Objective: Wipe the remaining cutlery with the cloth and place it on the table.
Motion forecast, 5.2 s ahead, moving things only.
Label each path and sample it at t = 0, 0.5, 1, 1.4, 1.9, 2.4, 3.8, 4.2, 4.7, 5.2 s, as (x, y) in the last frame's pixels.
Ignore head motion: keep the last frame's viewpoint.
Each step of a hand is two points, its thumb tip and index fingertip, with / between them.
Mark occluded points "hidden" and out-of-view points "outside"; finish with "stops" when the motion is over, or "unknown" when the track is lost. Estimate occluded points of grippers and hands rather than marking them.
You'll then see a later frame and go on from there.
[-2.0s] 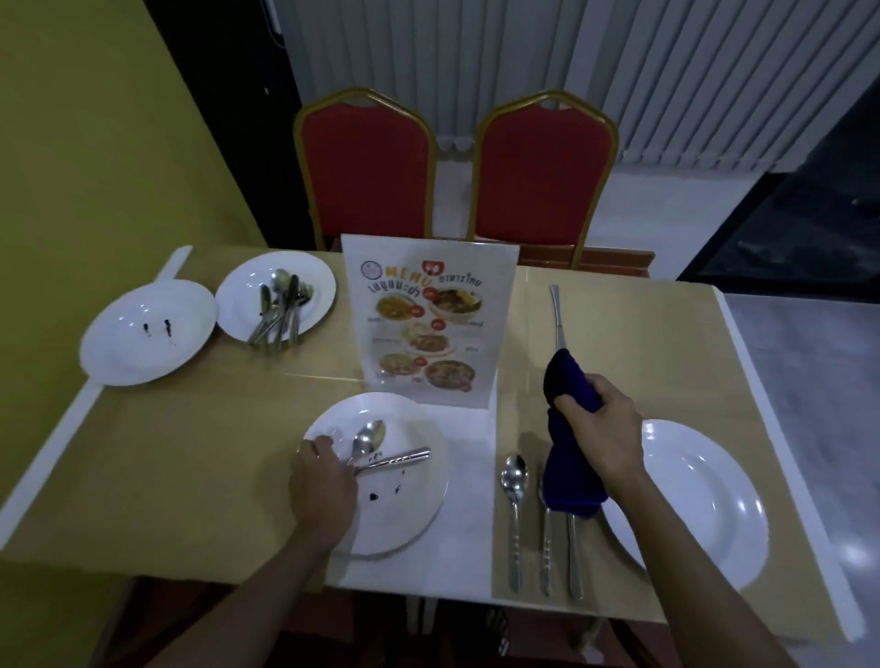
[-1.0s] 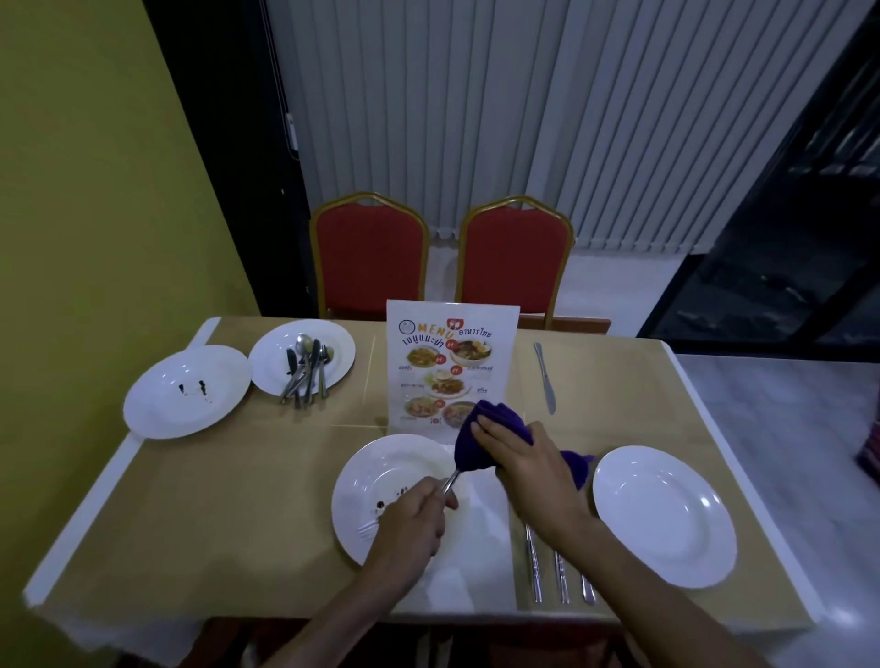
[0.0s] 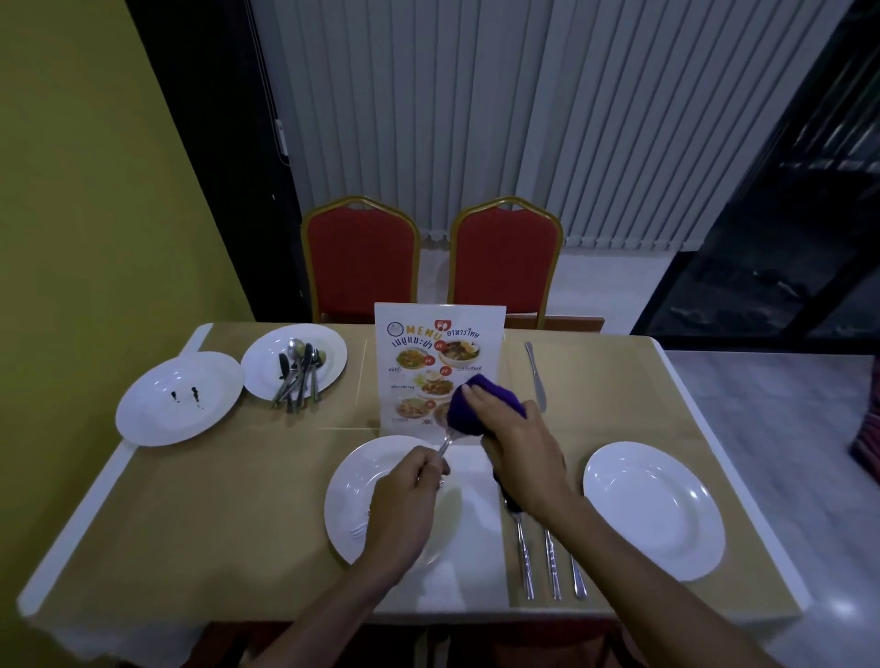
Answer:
purple cloth: (481, 405) (501, 462) (505, 475) (532, 482) (631, 429) (583, 398) (568, 394) (534, 443) (517, 476) (492, 485)
metal spoon: (444, 446) (443, 423) (451, 399) (492, 364) (546, 425) (528, 417) (505, 372) stops
metal fork: (362, 530) (362, 530) (362, 530) (362, 530) (362, 530) (362, 530) (362, 530) (428, 469) (410, 498) (382, 458)
left hand: (433, 458)/(447, 479) (439, 449)/(464, 481) (451, 406)/(450, 407) (485, 364)/(500, 375) (558, 422)/(555, 422) (533, 417)/(537, 410) (529, 400)/(533, 376) (408, 520)/(402, 492) (414, 518)/(409, 510) (391, 477)/(394, 478)
right hand: (490, 438)/(467, 386) (473, 412)/(465, 417) (459, 414)/(467, 429) (498, 434)/(505, 441) (618, 389)/(628, 398) (573, 369)/(579, 371) (565, 371)/(567, 364) (528, 416)/(527, 405) (504, 447)/(502, 435) (476, 454)/(473, 431)

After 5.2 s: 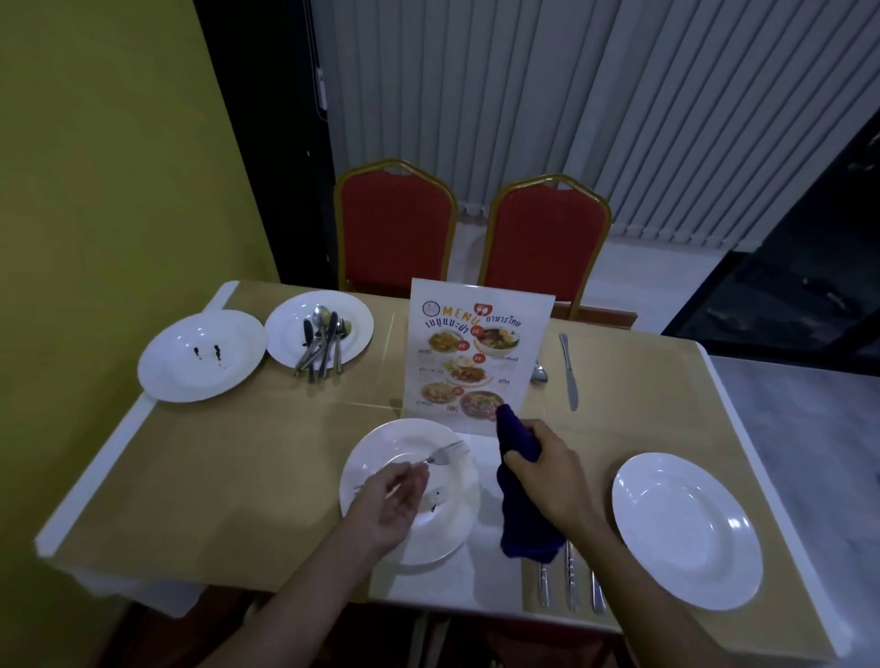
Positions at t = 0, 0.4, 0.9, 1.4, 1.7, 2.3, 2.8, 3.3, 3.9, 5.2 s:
purple cloth: (525, 490) (484, 442) (495, 431) (501, 429) (515, 425) (529, 474) (567, 447) (551, 506) (595, 541) (619, 408)
metal fork: (424, 464) (439, 497) (466, 472) (470, 481) (479, 469) (482, 449) (468, 435) (506, 416) (542, 380) (563, 397)
left hand: (416, 467)/(419, 469) (447, 493)/(460, 489) (459, 466)/(472, 479) (454, 471)/(465, 495) (453, 480)/(461, 503) (471, 460)/(492, 502) (450, 454)/(473, 488) (499, 420)/(499, 415) (526, 336)/(538, 355) (565, 407)/(563, 382)
right hand: (511, 455)/(509, 429) (494, 493)/(463, 443) (504, 491)/(481, 424) (511, 469)/(482, 417) (522, 451)/(505, 396) (509, 424)/(500, 426) (541, 394)/(534, 401) (505, 433)/(510, 451) (550, 486)/(556, 497) (611, 376)/(618, 386)

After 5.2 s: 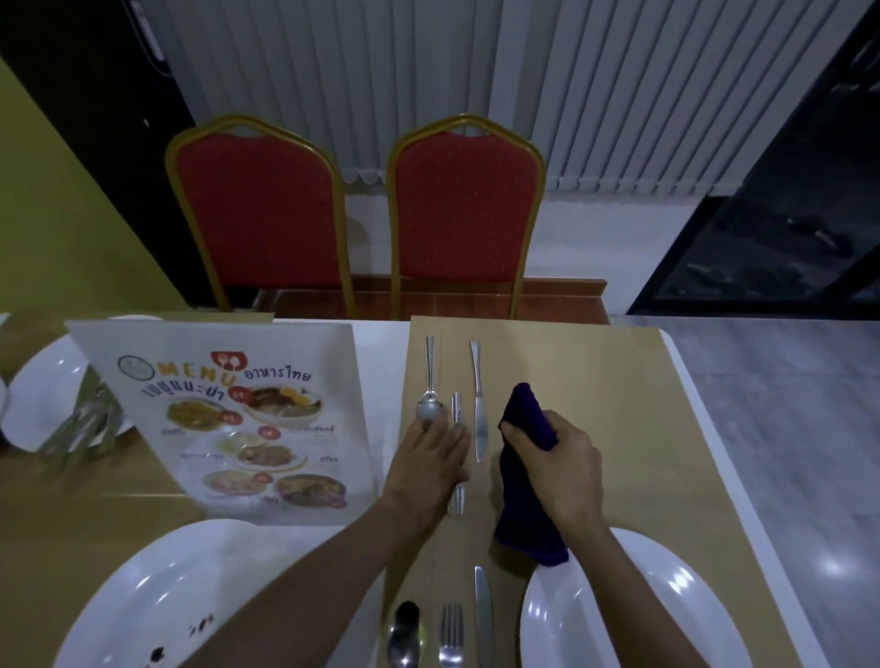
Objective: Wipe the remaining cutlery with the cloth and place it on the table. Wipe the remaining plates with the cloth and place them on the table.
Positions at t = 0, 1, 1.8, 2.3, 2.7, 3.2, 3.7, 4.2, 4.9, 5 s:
purple cloth: (525, 479) (540, 471) outside outside outside outside outside outside outside outside
metal fork: (457, 452) (456, 365) (457, 386) stops
white plate: (193, 627) (193, 627) (208, 654) outside outside outside outside outside outside outside
left hand: (465, 461)/(464, 420) (471, 426)/(484, 359) outside outside outside outside outside outside outside outside
right hand: (513, 424)/(522, 443) (538, 427)/(543, 410) outside outside outside outside outside outside outside/(153, 641) outside

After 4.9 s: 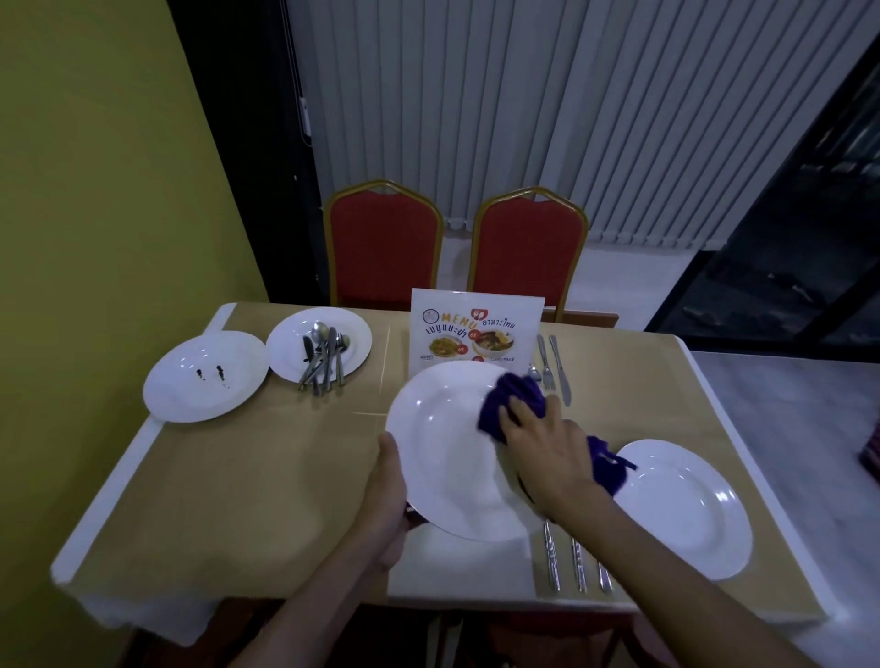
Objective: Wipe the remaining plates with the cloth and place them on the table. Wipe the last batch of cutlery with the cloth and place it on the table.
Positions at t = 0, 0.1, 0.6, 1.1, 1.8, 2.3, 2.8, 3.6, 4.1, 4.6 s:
purple cloth: (520, 410) (505, 464) (602, 404) (700, 390) (678, 380) (674, 378) (493, 383) (332, 360) (339, 363) (329, 410)
white plate: (470, 450) (470, 451) (559, 469) (612, 411) (618, 367) (625, 370) stops
white plate: (319, 346) (319, 346) (319, 346) (319, 346) (319, 346) (319, 346) (319, 346) (319, 346) (311, 342) (289, 375)
pile of metal cutlery: (323, 357) (323, 357) (323, 357) (323, 357) (323, 357) (323, 357) (323, 357) (323, 357) (319, 356) (302, 396)
metal table knife: hidden hidden hidden hidden hidden hidden hidden (296, 350) (296, 350) (267, 412)
left hand: (387, 428)/(421, 432) (382, 428)/(420, 433) (491, 426)/(510, 433) (584, 403)/(572, 401) (615, 376)/(598, 376) (616, 383)/(624, 374) (407, 404)/(423, 383) (268, 378)/(278, 392) (295, 387)/(300, 381) (283, 429)/(288, 437)
right hand: (518, 442)/(503, 405) (511, 477)/(487, 461) (612, 447)/(597, 397) (705, 380)/(702, 355) (683, 371)/(685, 351) (675, 378)/(677, 353) (497, 417)/(489, 384) (333, 365)/(333, 341) (342, 367)/(343, 345) (335, 389)/(338, 366)

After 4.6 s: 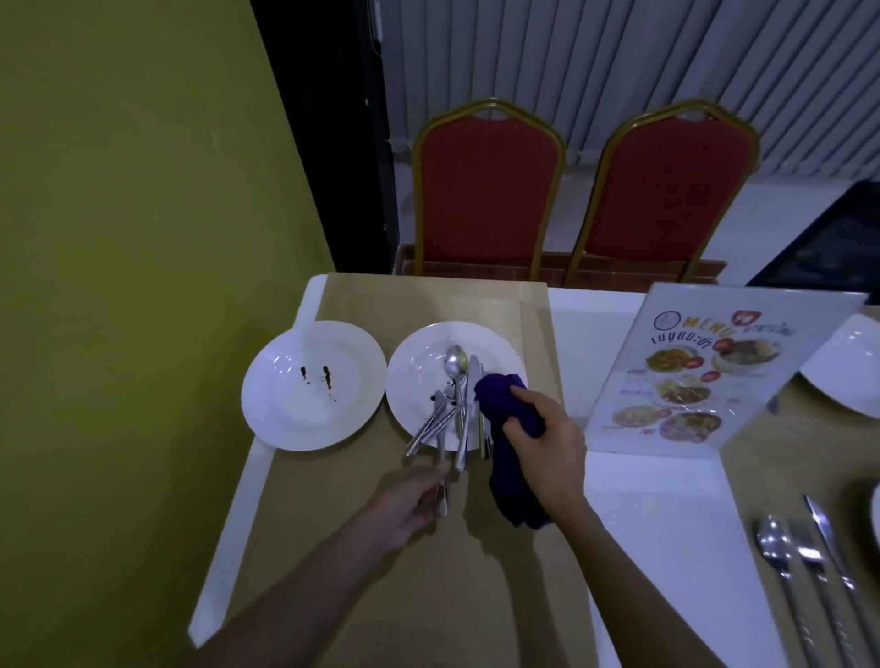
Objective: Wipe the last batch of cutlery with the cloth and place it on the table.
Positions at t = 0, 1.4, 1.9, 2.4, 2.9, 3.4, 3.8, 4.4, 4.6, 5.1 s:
purple cloth: (509, 448) (465, 475) (444, 514) (474, 648) outside (455, 648) (439, 572) (417, 555) (417, 561) (451, 544)
metal table knife: (441, 461) (379, 657) (387, 659) (419, 564) (360, 594) (258, 485) (306, 526) (293, 565) (306, 579) (306, 578)
left hand: (445, 468)/(453, 480) (400, 583)/(424, 615) (379, 599)/(420, 641) (424, 606)/(457, 613) (372, 396)/(365, 387) (308, 402)/(336, 420) (338, 540)/(336, 529) (320, 619)/(326, 513) (333, 638)/(336, 528) (362, 572)/(354, 495)
right hand: (513, 419)/(514, 386) (514, 530)/(437, 466) (478, 574)/(406, 519) (401, 586)/(412, 514) (392, 598)/(421, 552) (383, 589)/(399, 565) (395, 526)/(412, 517) (380, 515)/(399, 498) (377, 521)/(398, 503) (433, 506)/(440, 485)

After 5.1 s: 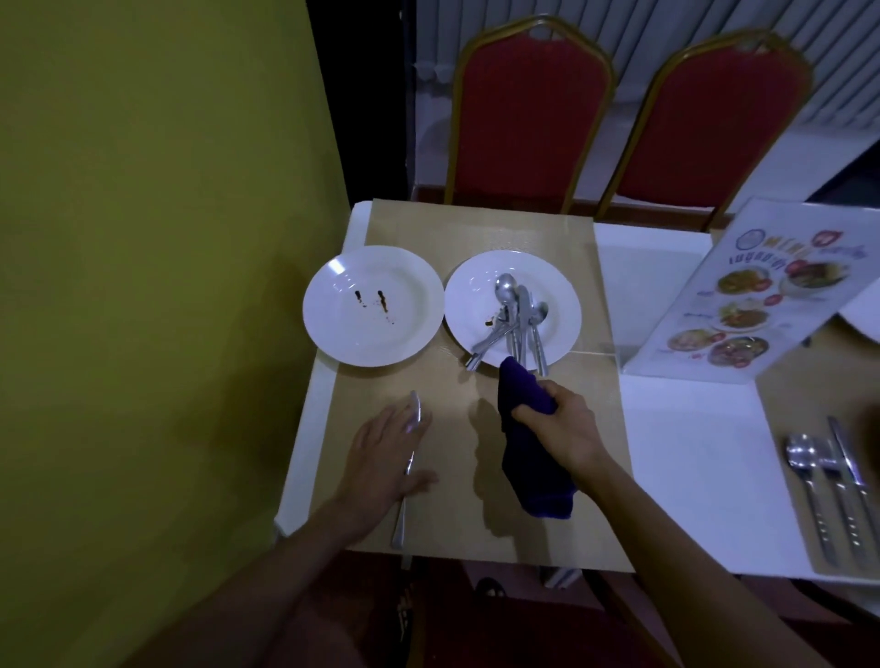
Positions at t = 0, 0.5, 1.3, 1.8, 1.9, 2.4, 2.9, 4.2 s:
purple cloth: (531, 443) (574, 408) (569, 417) (587, 438) (594, 425) (604, 382) (662, 378) (691, 506)
metal table knife: (408, 466) (418, 491) stops
metal spoon: hidden hidden (498, 369) (513, 368) (511, 375) (569, 439) (613, 442) (612, 500)
left hand: (442, 469)/(428, 406) (503, 330)/(501, 326) (499, 364)/(496, 365) (514, 382)/(521, 379) (515, 410)/(533, 403) (549, 454)/(580, 479) (583, 454)/(608, 467) (621, 467)/(640, 512)
right hand: (513, 411)/(517, 394) (562, 375)/(567, 358) (554, 385)/(559, 368) (568, 396)/(577, 375) (583, 385)/(590, 357) (618, 425)/(591, 371) (664, 420)/(647, 344) (634, 462)/(619, 422)

